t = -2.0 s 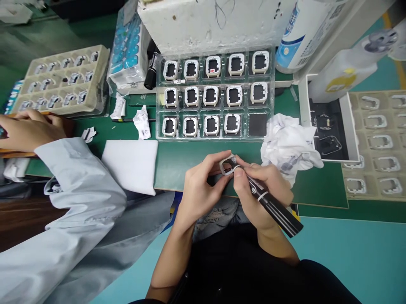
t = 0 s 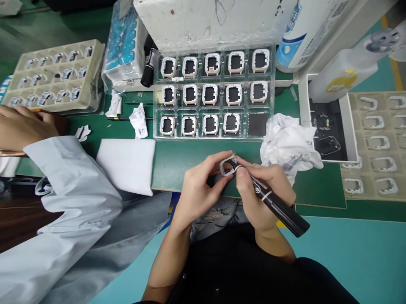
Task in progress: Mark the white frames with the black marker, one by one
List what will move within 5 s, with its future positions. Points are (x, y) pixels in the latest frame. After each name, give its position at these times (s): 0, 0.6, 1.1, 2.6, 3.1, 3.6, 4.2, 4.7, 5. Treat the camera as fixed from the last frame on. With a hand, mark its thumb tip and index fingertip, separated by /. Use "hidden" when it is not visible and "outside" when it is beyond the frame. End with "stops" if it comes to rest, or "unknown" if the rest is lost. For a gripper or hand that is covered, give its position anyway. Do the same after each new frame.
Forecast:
black marker: (274, 203) (275, 202) (278, 205) hidden hidden (299, 229) (264, 210) stops
white square frame: (229, 165) (228, 166) (227, 165) (248, 127) stops
white square frame: (168, 95) (168, 95) (168, 95) (161, 90) (130, 103) (202, 174) (210, 172) stops
left hand: (230, 174)/(234, 154) (234, 177)/(233, 154) (236, 180)/(232, 152) (174, 96)/(173, 93) (179, 101)/(177, 110) (234, 178)/(219, 149) (232, 182)/(220, 159) (236, 183)/(220, 159) (237, 189)/(218, 159)
right hand: (237, 168)/(242, 177) (238, 172)/(244, 180) (241, 176)/(246, 181) unknown

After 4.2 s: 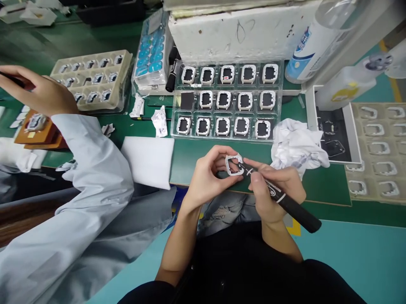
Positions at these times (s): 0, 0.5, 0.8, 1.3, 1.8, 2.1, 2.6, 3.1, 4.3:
left hand: (246, 178)/(235, 157) (250, 178)/(235, 157) (253, 182)/(234, 157) (247, 175)/(237, 158) (245, 173)/(239, 159) (245, 172)/(238, 159) (244, 173)/(239, 160) (250, 175)/(238, 161) (248, 175)/(237, 160)
right hand: (251, 174)/(258, 180) (245, 173)/(251, 180) (247, 177)/(254, 181) (245, 170)/(248, 177) stops

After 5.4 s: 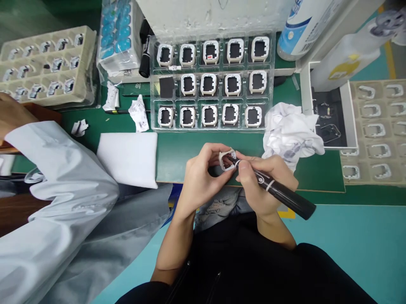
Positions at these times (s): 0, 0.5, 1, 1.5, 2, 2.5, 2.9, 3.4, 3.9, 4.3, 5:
black marker: (274, 188) (275, 194) (275, 197) (274, 187) (286, 186) (287, 185) (288, 185) (284, 185) (285, 187) (283, 189) (275, 183)
white square frame: (228, 160) (226, 158) (224, 155) (225, 156) (226, 153) (189, 112) (165, 86) stops
white square frame: (188, 84) (188, 84) (188, 84) (188, 84) (188, 84) (188, 84) (186, 82) (183, 79) (189, 132) (205, 150) (215, 155)
left hand: (238, 168)/(229, 151) (244, 178)/(228, 149) (242, 172)/(226, 147) (242, 172)/(228, 146) (242, 168)/(231, 144) (174, 89)/(164, 75) (176, 83)/(177, 71) (200, 81)/(197, 88) (231, 130)/(206, 128) (235, 159)/(220, 128) (232, 163)/(225, 141)
right hand: (239, 161)/(244, 171) (239, 168)/(238, 180) (237, 170)/(241, 183) (239, 164)/(245, 172) (256, 160)/(259, 172) (261, 158)/(267, 169) (259, 158)/(265, 170) (256, 160)/(262, 169) (255, 160)/(264, 169) (254, 160)/(261, 170) (246, 158)/(251, 168)

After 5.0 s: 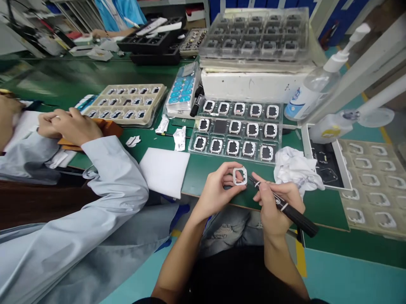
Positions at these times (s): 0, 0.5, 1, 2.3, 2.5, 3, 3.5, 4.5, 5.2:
black marker: (284, 205) (278, 203) (277, 202) (273, 204) (275, 202) (274, 204) (273, 204) (272, 204) (281, 210)
left hand: (247, 186)/(242, 169) (249, 187)/(245, 173) (250, 186)/(245, 174) (247, 188)/(244, 175) (247, 187)/(244, 174) (247, 189)/(244, 175) (248, 191)/(243, 175) (247, 189)/(244, 175) (252, 196)/(243, 173)
right hand: (261, 183)/(264, 192) (256, 180)/(260, 190) (254, 181)/(258, 188) (251, 182)/(251, 190) (254, 180)/(255, 191) (252, 181)/(254, 190) (251, 182)/(254, 192) (250, 182)/(254, 190) (255, 189)/(259, 193)

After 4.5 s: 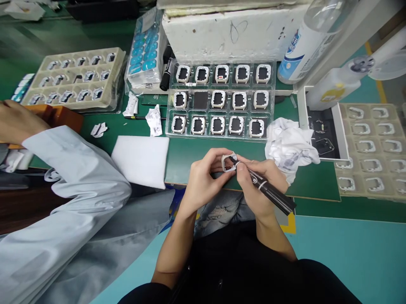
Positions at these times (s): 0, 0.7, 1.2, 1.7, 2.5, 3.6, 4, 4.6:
black marker: (263, 186) (272, 193) (271, 195) (268, 191) (273, 194) (285, 192) stops
white square frame: (229, 163) (228, 163) (226, 162) (227, 164) (230, 163) (202, 98) stops
left hand: (237, 171)/(233, 156) (241, 178)/(231, 154) (241, 178)/(229, 155) (240, 178)/(230, 153) (241, 180)/(231, 153) (202, 105)/(200, 94) (204, 100)/(201, 88) (220, 102)/(218, 98)
right hand: (238, 164)/(243, 173) (242, 172)/(248, 176) (243, 174)/(246, 180) (239, 171)/(245, 177) (243, 173)/(250, 178) (265, 169)/(267, 177) stops

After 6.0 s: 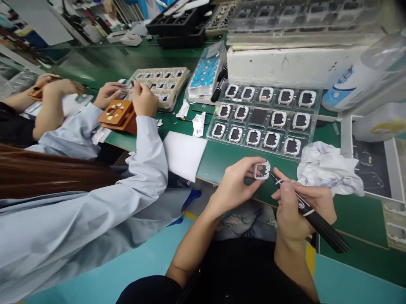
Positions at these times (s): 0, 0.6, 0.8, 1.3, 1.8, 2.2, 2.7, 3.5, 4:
black marker: (308, 212) (300, 205) (302, 205) (300, 204) (293, 207) (302, 201) (297, 202) (295, 204) (299, 204)
right hand: (283, 181)/(287, 189) (273, 178)/(277, 187) (276, 177)/(278, 187) (276, 176)/(278, 185) (269, 178)/(272, 184) (276, 173)/(278, 184) (272, 175)/(274, 183) (269, 175)/(272, 184) (272, 177)/(276, 187)

